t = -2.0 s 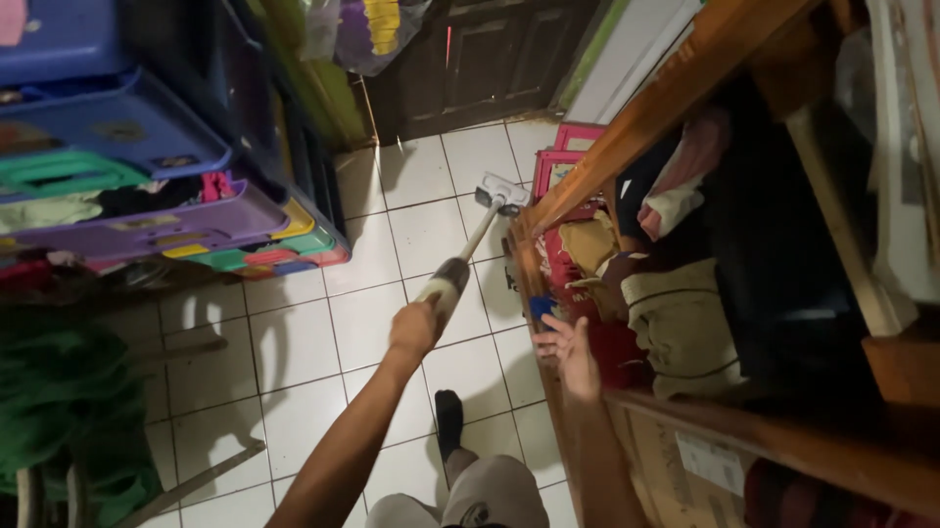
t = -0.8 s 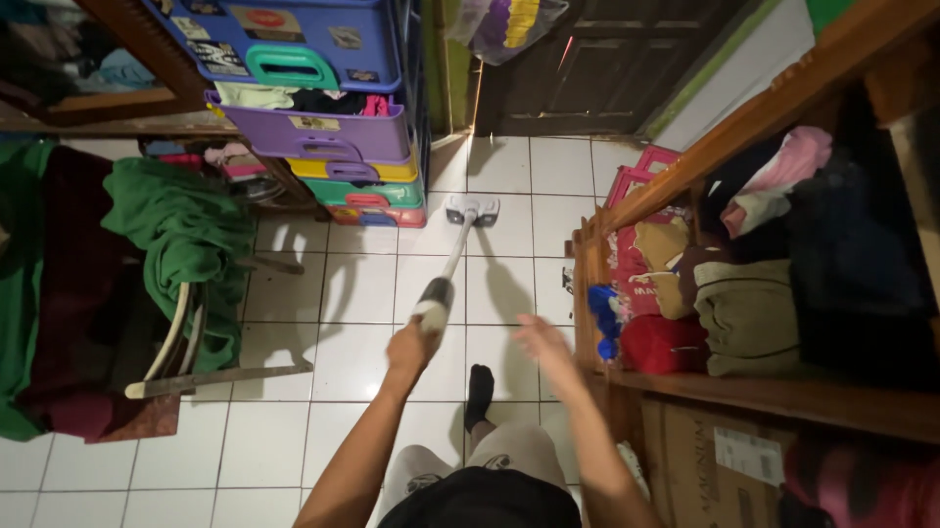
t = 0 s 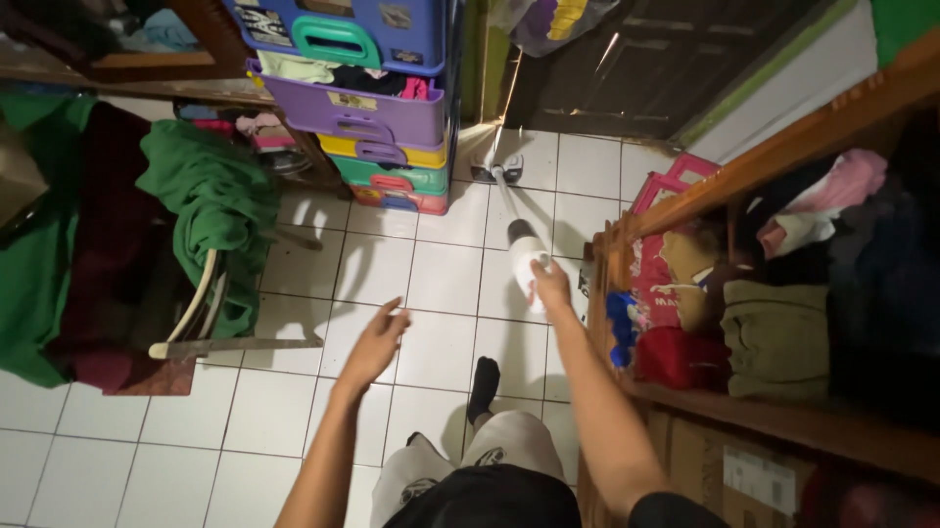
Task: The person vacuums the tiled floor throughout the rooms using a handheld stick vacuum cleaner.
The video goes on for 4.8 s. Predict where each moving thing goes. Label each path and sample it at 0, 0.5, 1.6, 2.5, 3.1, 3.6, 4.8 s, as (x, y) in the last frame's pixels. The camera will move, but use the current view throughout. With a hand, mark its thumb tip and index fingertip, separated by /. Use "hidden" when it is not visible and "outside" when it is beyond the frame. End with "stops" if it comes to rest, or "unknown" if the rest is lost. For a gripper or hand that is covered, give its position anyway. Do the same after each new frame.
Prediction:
white stick vacuum cleaner: (519, 229) (580, 361) (600, 416) (569, 504) (542, 428) (517, 455) (487, 487)
left hand: (406, 313)/(401, 299) (355, 373)/(358, 354) (402, 462)/(399, 426) outside/(346, 514) outside/(305, 519) outside/(288, 520) outside
right hand: (531, 262)/(535, 260) (635, 413)/(636, 418) (635, 488)/(648, 469) outside (586, 483)/(593, 472) (554, 513)/(566, 500) outside/(558, 520)

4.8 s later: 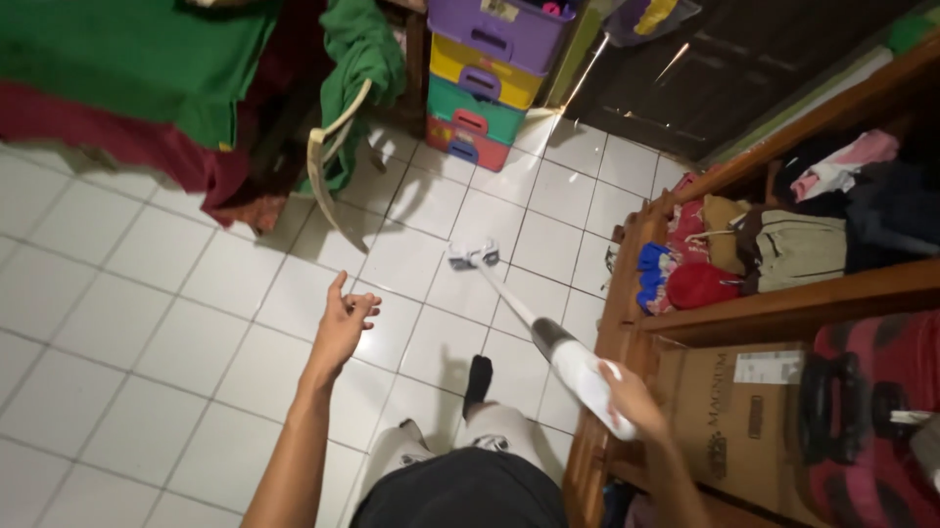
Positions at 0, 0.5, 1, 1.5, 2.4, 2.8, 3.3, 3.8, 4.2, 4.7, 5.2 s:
white stick vacuum cleaner: (542, 329) (520, 264) (475, 231) (454, 214) (410, 247) (403, 265) (357, 354) (396, 294) (386, 382) (450, 304) (466, 292)
left hand: (368, 297)/(343, 274) (337, 311)/(310, 293) (449, 291)/(434, 281) (465, 247)/(453, 246) (399, 281)/(383, 277) (382, 296)/(377, 294) (320, 415)/(307, 399) (373, 343)/(366, 328) (328, 445)/(325, 419) (421, 349)/(412, 335) (440, 330)/(438, 322)
right hand: (603, 367)/(598, 365) (580, 279)/(575, 287) (509, 261)/(497, 280) (524, 264)/(503, 270) (642, 282)/(596, 276) (648, 329)/(601, 315) (629, 334)/(583, 323) (646, 366)/(599, 350) (656, 370)/(604, 354) (680, 404)/(628, 386) (707, 451)/(653, 424)

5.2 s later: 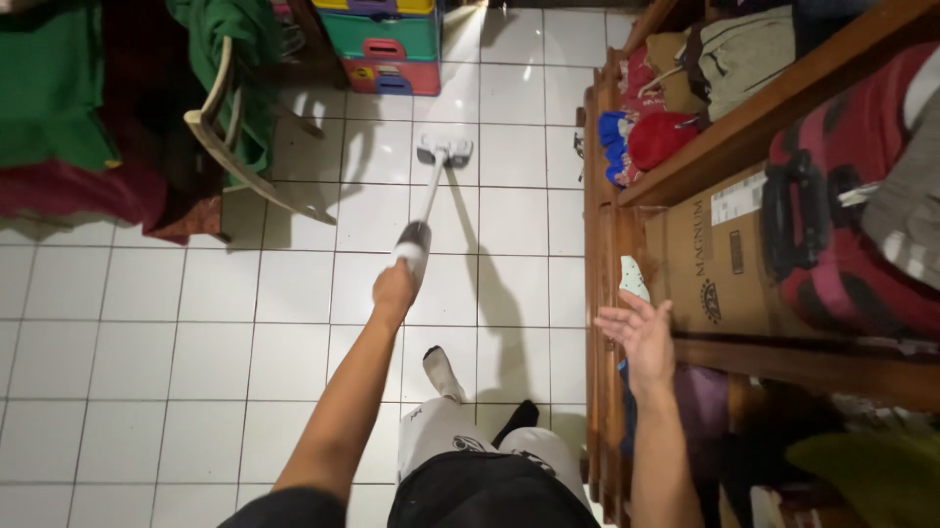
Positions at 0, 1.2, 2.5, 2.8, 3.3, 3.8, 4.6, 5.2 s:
white stick vacuum cleaner: (420, 229) (453, 199) (500, 198) (503, 218) (537, 248) (583, 294) (605, 301) (587, 246)
left hand: (407, 273)/(403, 267) (438, 241)/(430, 234) (490, 236)/(478, 233) (499, 263)/(487, 257) (556, 278)/(540, 270) (401, 265)/(391, 252) (420, 242)/(410, 225) (438, 233)/(428, 216)
right hand: (671, 302)/(620, 294) (684, 288)/(631, 281) (673, 297)/(623, 290) (643, 310)/(610, 304) (535, 320)/(569, 285) (650, 349)/(657, 327) (684, 363)/(692, 349) (617, 309)/(628, 297)

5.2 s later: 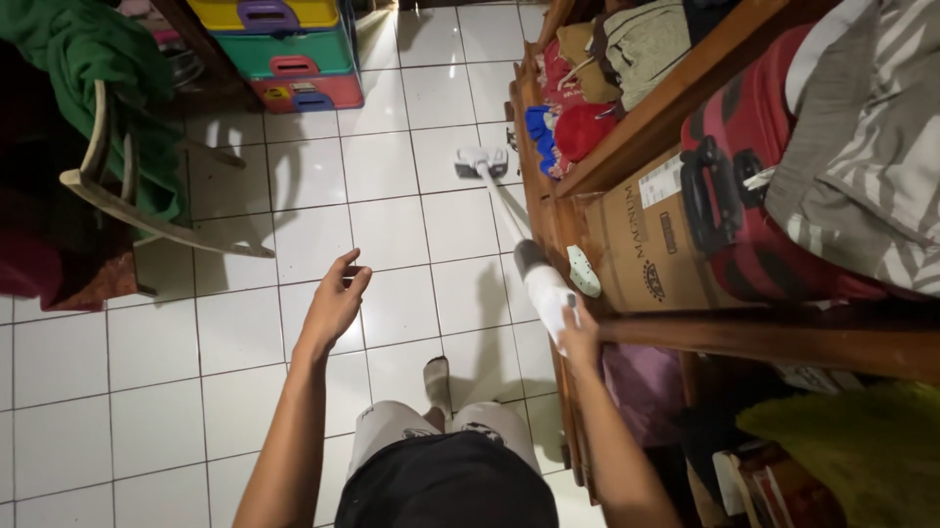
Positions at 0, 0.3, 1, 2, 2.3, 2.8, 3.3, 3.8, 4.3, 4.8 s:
white stick vacuum cleaner: (526, 249) (534, 255) (526, 243) (557, 400) (592, 494) (583, 429) (571, 480) (542, 399) (533, 491) (498, 427)
left hand: (367, 270)/(355, 252) (346, 270)/(335, 249) (340, 333)/(326, 306) outside outside outside outside outside outside outside
right hand: (564, 308)/(573, 293) (582, 308)/(589, 295) (553, 285)/(555, 272) (582, 446)/(592, 424) outside (627, 476)/(635, 460) outside/(632, 512) (585, 426)/(591, 411) outside/(595, 508) (539, 459)/(548, 439)

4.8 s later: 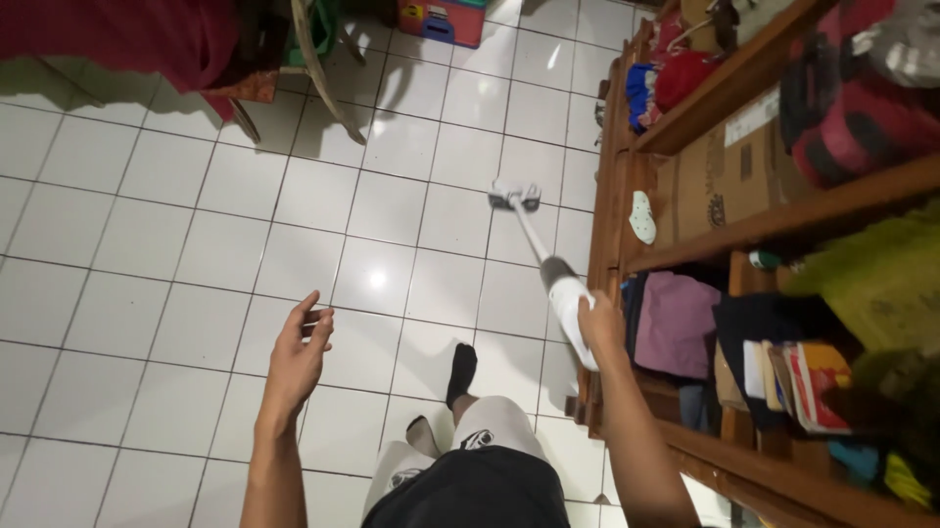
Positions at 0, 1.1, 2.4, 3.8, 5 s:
white stick vacuum cleaner: (552, 267) (517, 296) (472, 182) (413, 197) (282, 242)
left hand: (329, 316)/(317, 293) (281, 284)/(275, 265) (274, 247)/(262, 232) (429, 224)/(409, 226) (280, 288)/(269, 284)
right hand: (584, 297)/(592, 293) (564, 329)/(571, 325) (497, 215)/(505, 213) (438, 236)/(432, 240) (517, 235)/(507, 235)

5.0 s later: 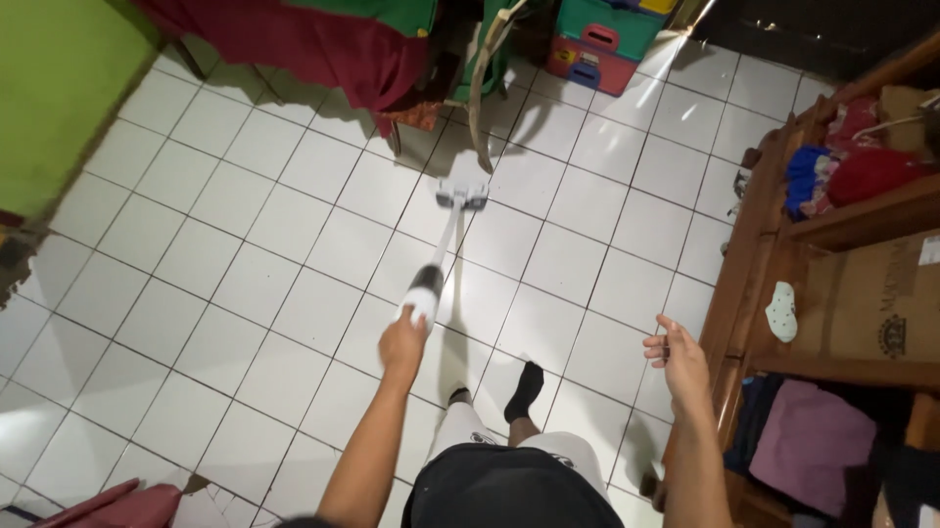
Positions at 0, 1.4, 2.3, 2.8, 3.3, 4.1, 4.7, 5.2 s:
white stick vacuum cleaner: (432, 273) (371, 337) (371, 405) (358, 392) (345, 410) (428, 316) (382, 415) (444, 354)
left hand: (423, 316)/(412, 308) (338, 392)/(328, 373) (353, 448)/(344, 435) (347, 444)/(340, 424) (317, 473)/(321, 449) (411, 364)/(406, 343) (336, 470)/(333, 442) (420, 395)/(414, 381)
right hand: (676, 326)/(658, 319) (682, 406)/(657, 392) outside/(672, 518) outside (600, 520)/(575, 492) outside/(604, 527) outside/(627, 526) outside

